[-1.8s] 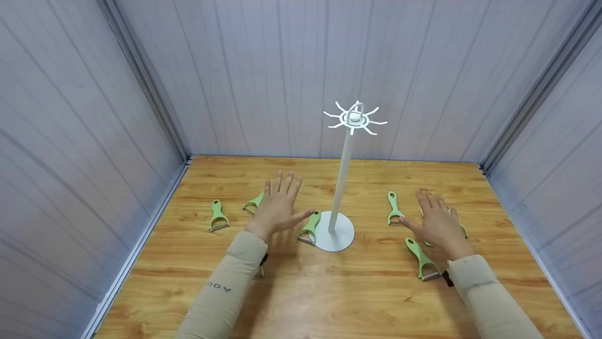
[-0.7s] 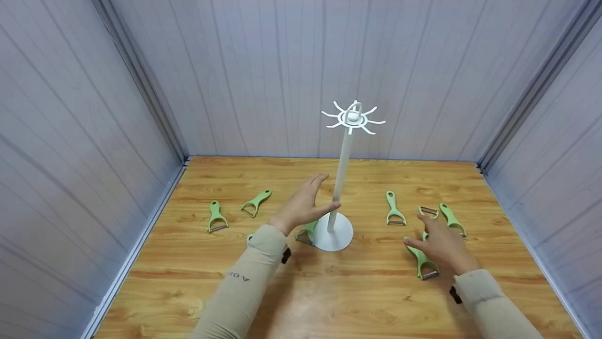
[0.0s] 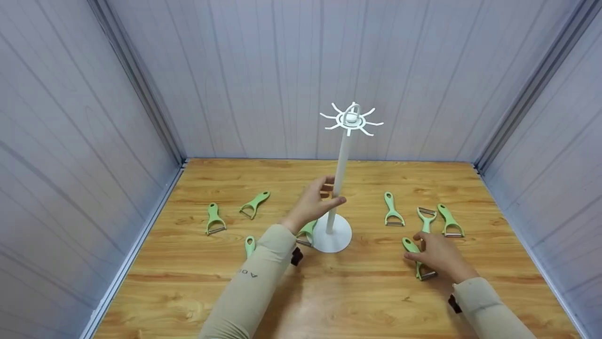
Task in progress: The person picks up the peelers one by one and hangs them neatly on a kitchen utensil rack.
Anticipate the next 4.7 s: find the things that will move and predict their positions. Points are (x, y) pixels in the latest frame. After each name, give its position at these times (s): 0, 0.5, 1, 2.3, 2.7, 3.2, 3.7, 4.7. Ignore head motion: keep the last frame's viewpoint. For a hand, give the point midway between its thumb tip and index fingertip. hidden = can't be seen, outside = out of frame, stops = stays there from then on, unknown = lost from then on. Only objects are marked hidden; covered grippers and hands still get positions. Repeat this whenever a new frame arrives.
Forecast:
green peeler: (418, 258) (417, 257) (414, 252) (392, 203) (386, 194) (379, 180) (377, 169) (371, 153)
right hand: (406, 245) (409, 251) (408, 246) (387, 201) (382, 192) (374, 179) (372, 168) (367, 151)

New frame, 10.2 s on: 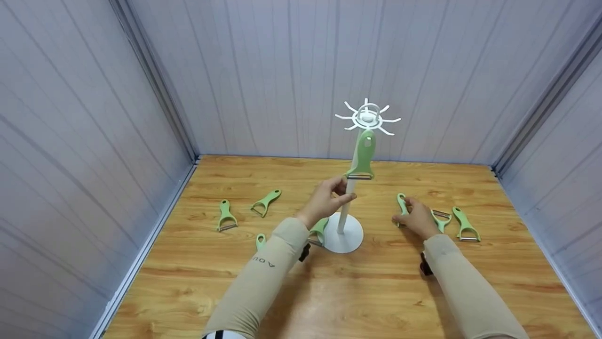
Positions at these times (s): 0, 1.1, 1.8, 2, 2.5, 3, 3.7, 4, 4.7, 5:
pale green peeler: (404, 208) (404, 222) (403, 217) (400, 214) (398, 203) (396, 197) (391, 185) (390, 180) (389, 171) (392, 165)
right hand: (396, 205) (401, 222) (398, 214) (396, 212) (394, 202) (392, 195) (387, 182) (386, 178) (385, 170) (388, 165)

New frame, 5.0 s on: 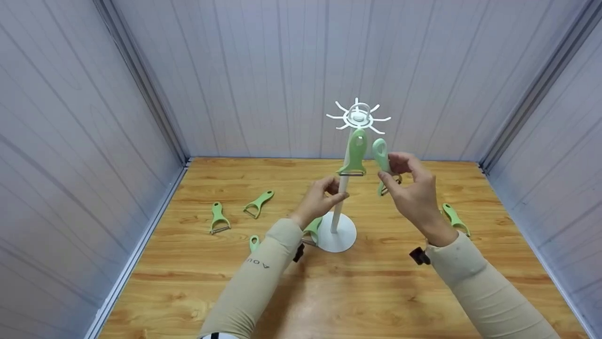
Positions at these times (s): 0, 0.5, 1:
pale green peeler: (384, 164) (386, 153) (378, 152)
right hand: (379, 164) (383, 152) (372, 151)

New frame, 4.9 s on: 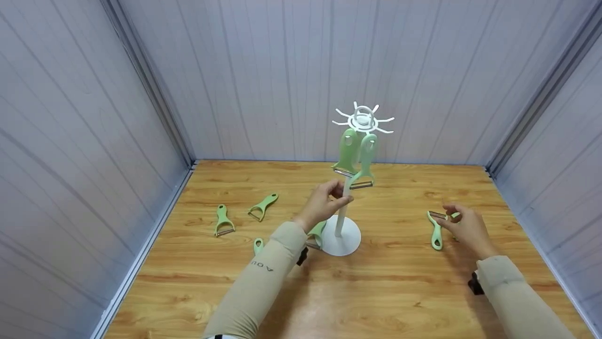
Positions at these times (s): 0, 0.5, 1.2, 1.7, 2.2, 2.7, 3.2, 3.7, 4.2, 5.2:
pale green peeler: (437, 230) (437, 230) (429, 229) (418, 235) (412, 236) (407, 231) (405, 213) (405, 198) (402, 184) (401, 170)
right hand: (436, 212) (438, 221) (426, 225) (412, 232) (405, 237) (401, 231) (400, 212) (399, 196) (397, 182) (396, 165)

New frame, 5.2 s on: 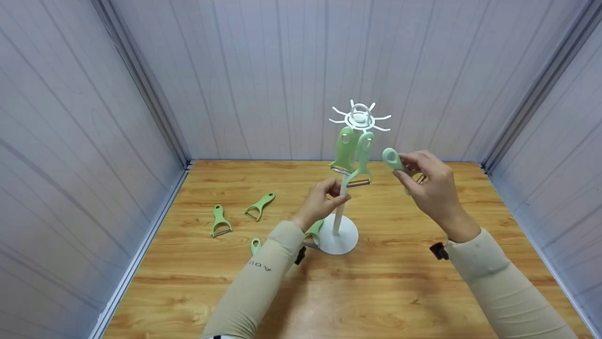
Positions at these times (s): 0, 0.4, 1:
pale green peeler: (400, 168) (401, 160) (400, 148)
right hand: (393, 163) (395, 155) (392, 141)

